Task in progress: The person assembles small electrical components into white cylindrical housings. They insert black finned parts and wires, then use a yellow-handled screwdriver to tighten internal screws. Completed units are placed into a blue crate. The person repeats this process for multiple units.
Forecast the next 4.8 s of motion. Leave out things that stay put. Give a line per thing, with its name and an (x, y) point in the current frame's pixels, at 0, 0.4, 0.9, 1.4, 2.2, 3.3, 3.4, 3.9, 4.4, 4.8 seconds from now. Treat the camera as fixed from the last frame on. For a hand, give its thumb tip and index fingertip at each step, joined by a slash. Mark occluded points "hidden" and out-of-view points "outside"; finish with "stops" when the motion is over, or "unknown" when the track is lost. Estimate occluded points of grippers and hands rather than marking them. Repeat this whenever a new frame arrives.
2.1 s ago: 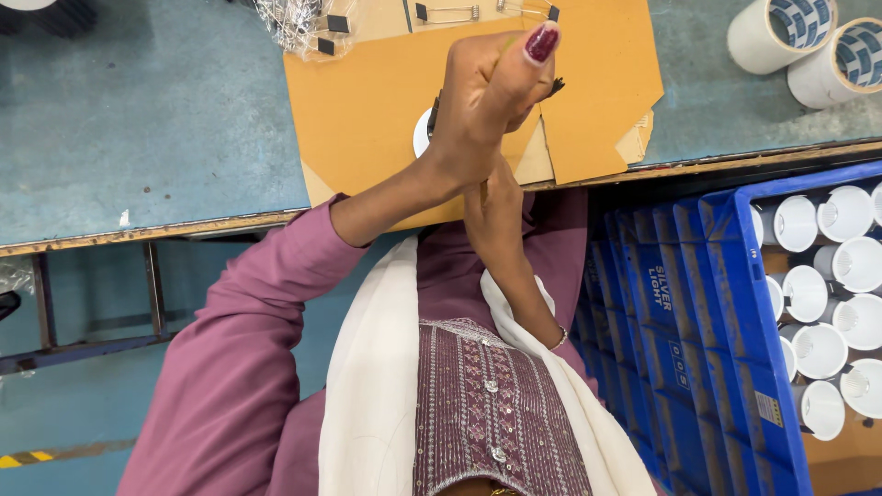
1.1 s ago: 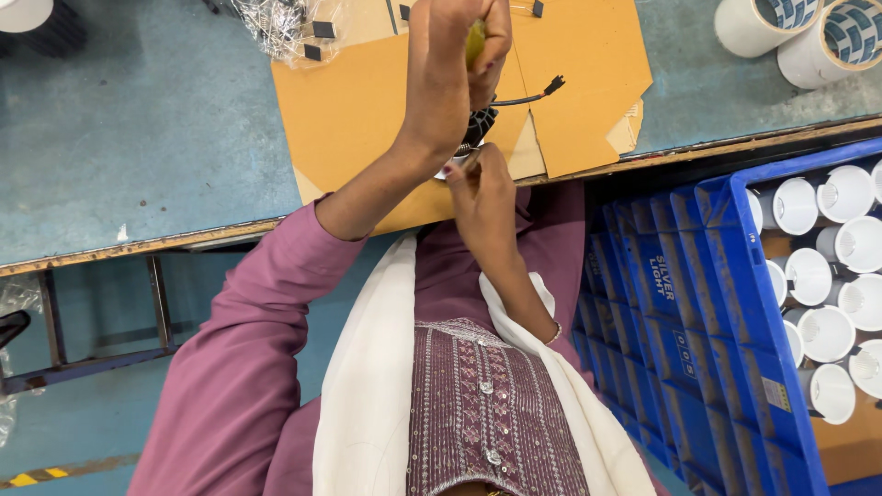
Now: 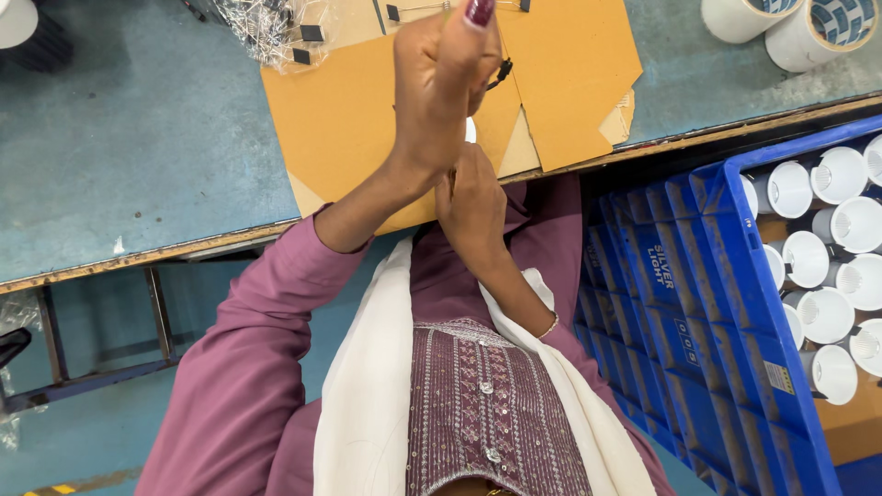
white downlight with black finned heat sink: (463, 131) (418, 126) (453, 130) (472, 128) (815, 193) (791, 206) (806, 210) (835, 212) outside outside
yellow-handled screwdriver: hidden hidden (477, 53) (343, 81) (330, 101) (321, 94) (323, 93) (319, 97) (353, 81) (367, 85)
left hand: (467, 15)/(460, 87) (495, 1)/(473, 70) outside/(477, 52) (392, 69)/(376, 93) (399, 99)/(385, 93) (399, 87)/(380, 84) (395, 90)/(379, 84) (374, 100)/(362, 93) (373, 95)/(363, 91) (395, 86)/(386, 83)
right hand: (439, 170)/(452, 161) (441, 166)/(452, 155) (434, 163)/(461, 145) (475, 157)/(489, 121) (820, 233)/(759, 178) (803, 257)/(742, 196) (809, 264)/(740, 192) (831, 267)/(748, 195) outside/(843, 225) outside

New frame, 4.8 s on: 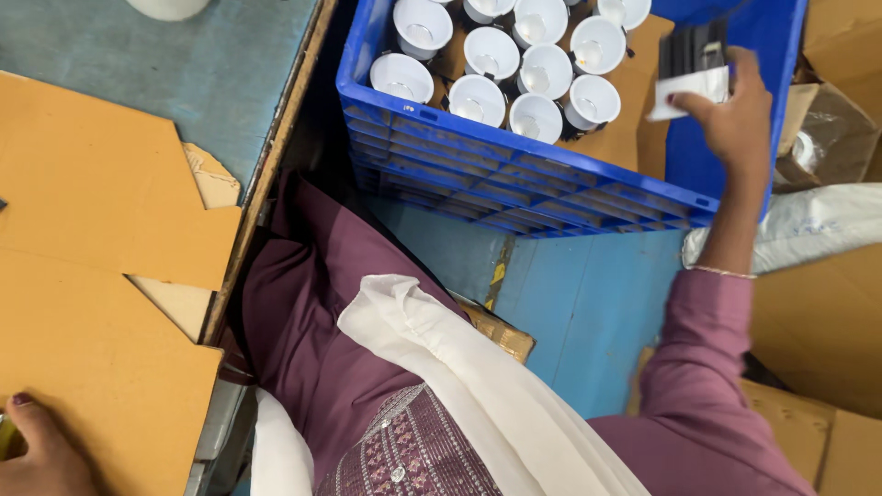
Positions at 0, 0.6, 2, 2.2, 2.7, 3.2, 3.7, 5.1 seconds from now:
white downlight with black finned heat sink: (692, 72) (626, 155) (590, 154) stops
yellow-handled screwdriver: (7, 438) (7, 427) outside outside (7, 481) (3, 483) (2, 485) outside
left hand: (37, 401)/(28, 405) (36, 407)/(31, 407) (63, 382)/(46, 396) (73, 376)/(52, 393) (82, 370)/(60, 389) (88, 364)/(63, 382) (81, 367)/(58, 387) (60, 370)/(43, 391)
right hand: (675, 100)/(713, 61) (605, 150)/(611, 139) unknown

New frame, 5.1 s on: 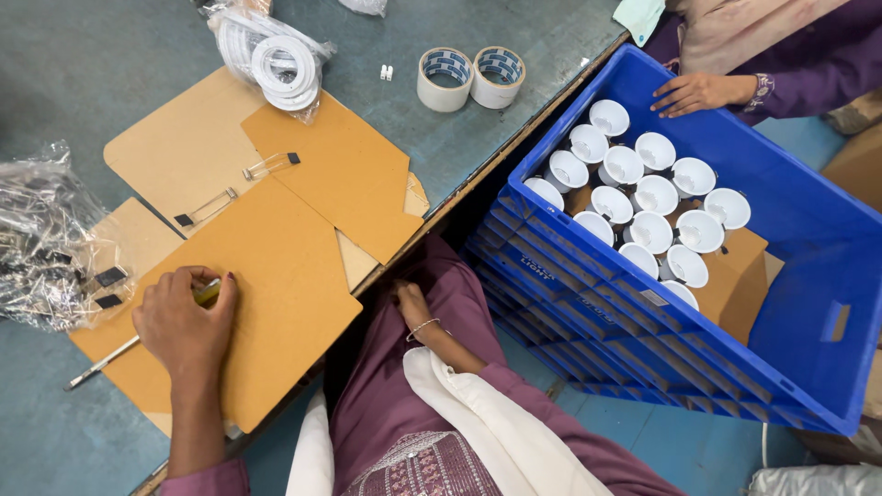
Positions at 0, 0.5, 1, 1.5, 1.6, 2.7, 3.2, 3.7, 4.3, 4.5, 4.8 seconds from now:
yellow-handled screwdriver: (142, 338) (141, 333) (140, 343) (149, 345) (149, 345) (151, 345) (159, 342) (142, 334) (191, 307) (192, 310) (143, 345)
left hand: (230, 278)/(211, 289) (223, 280)/(205, 286) (225, 281)/(203, 286) (237, 287)/(215, 288) (238, 286)/(217, 287) (239, 286)/(220, 289) (243, 284)/(225, 288) (222, 278)/(205, 287) (215, 299)/(204, 314) (212, 299)/(201, 316) (215, 290)/(200, 304)
right hand: (397, 284)/(389, 289) (358, 312)/(355, 316) (421, 258)/(415, 256) (570, 177)/(561, 176) (569, 174)/(560, 173) (565, 175)/(557, 174) (421, 202)/(416, 194) (305, 247)/(302, 210) (320, 240)/(312, 210) (321, 244)/(313, 215) (315, 240)/(309, 220)

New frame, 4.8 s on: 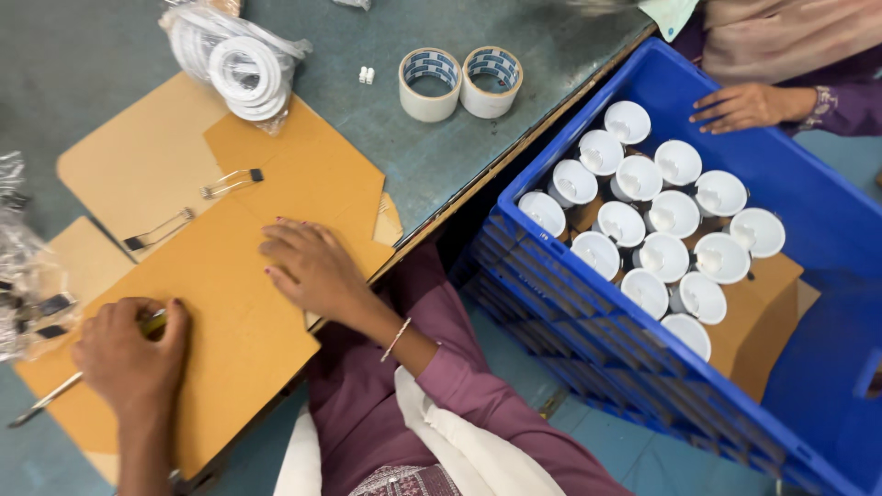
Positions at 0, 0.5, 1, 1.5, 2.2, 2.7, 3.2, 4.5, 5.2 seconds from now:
yellow-handled screwdriver: (85, 372) (95, 372) (104, 379) (135, 361) (353, 173) (417, 183) (384, 182) (392, 174) (392, 174)
white downlight with black finned heat sink: hidden hidden outside outside outside outside outside (166, 387) (166, 387)
metal spring clip with black tip: (158, 230) (158, 230) (158, 230) (158, 230) (158, 230) (158, 230) (158, 230) (236, 319) (187, 351)
left hand: (171, 314)/(154, 328) (185, 310)/(162, 321) (185, 327)/(159, 332) (163, 333)/(157, 328) (135, 354)/(141, 338) (75, 377)/(49, 377) outside (136, 401)/(132, 361) (173, 341)/(165, 316)
right hand: (271, 274)/(266, 252) (279, 259)/(284, 206) (319, 203)/(320, 222) (206, 354)/(194, 323) (355, 212)/(360, 196) (417, 223)/(425, 213) (386, 220)/(380, 211) (228, 299)/(226, 302) (195, 328)/(194, 313)

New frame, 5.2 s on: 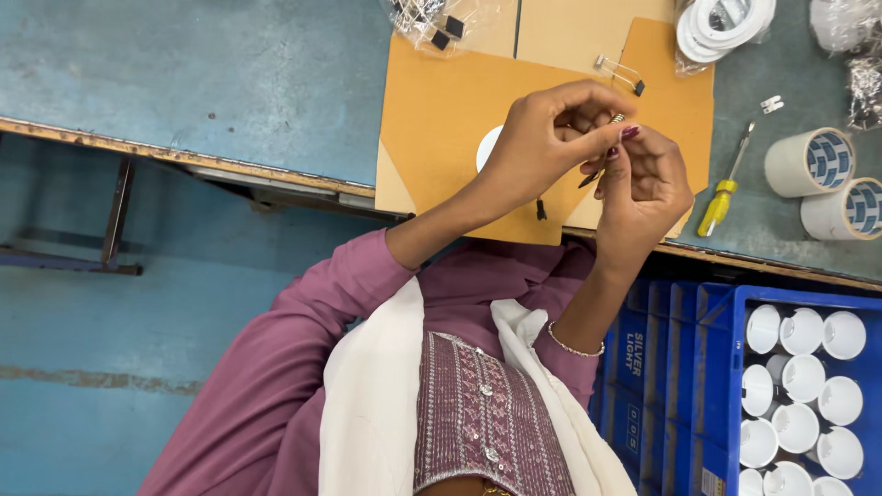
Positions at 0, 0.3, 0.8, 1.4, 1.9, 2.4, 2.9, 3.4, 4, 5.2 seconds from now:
white downlight with black finned heat sink: (499, 152) (499, 152) (499, 152) (499, 152) (567, 141) (572, 142) (572, 148) stops
metal spring clip with black tip: (604, 149) (620, 149) (591, 152) (646, 150) (579, 176) (554, 174) (554, 177) (572, 171) (576, 164) hidden
left hand: (622, 134)/(626, 110) (611, 132)/(620, 118) (606, 119)/(601, 122) (589, 178)/(573, 72) (551, 165)/(571, 117) (554, 170)/(579, 125) (567, 148)/(571, 134) (573, 153)/(579, 137) (572, 156)/(585, 141) (571, 159)/(643, 125)
right hand: (616, 139)/(627, 129) (637, 137)/(637, 140) (589, 163)/(586, 146) (640, 156)/(633, 150) (592, 185)/(575, 184) (564, 182)/(545, 184) (561, 188)/(547, 190) (578, 179)/(587, 131) (591, 166)/(588, 145) (563, 182)/(586, 167)

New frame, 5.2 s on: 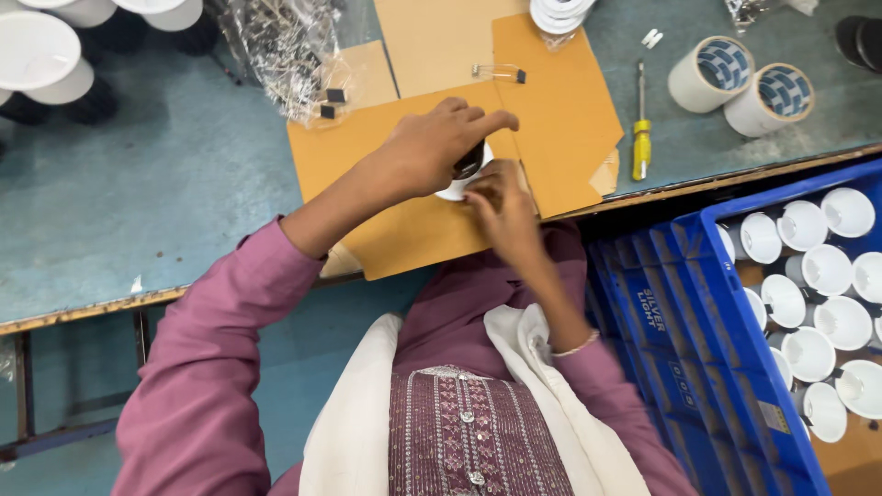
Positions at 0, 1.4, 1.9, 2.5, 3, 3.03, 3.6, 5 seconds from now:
yellow-handled screwdriver: (641, 123) (511, 90) (436, 96) (488, 82) (476, 74) (475, 74) (460, 64) (458, 100)
white downlight with black finned heat sink: (464, 165) (449, 153) (452, 156) (436, 151) (445, 158) (444, 157) (427, 171) (409, 182)
left hand: (464, 171)/(508, 119) outside/(549, 10) (395, 29)/(435, 70) (516, 47)/(491, 91) (488, 6)/(480, 73) (488, 11)/(482, 75) (439, 8)/(468, 75) (484, 83)/(469, 135)
right hand: (470, 191)/(484, 171) (461, 187)/(459, 185) (459, 174)/(461, 189) (461, 181)/(463, 181) (471, 172)/(466, 183) (470, 172)/(466, 182) (444, 190)/(451, 192) (442, 213)/(446, 211)

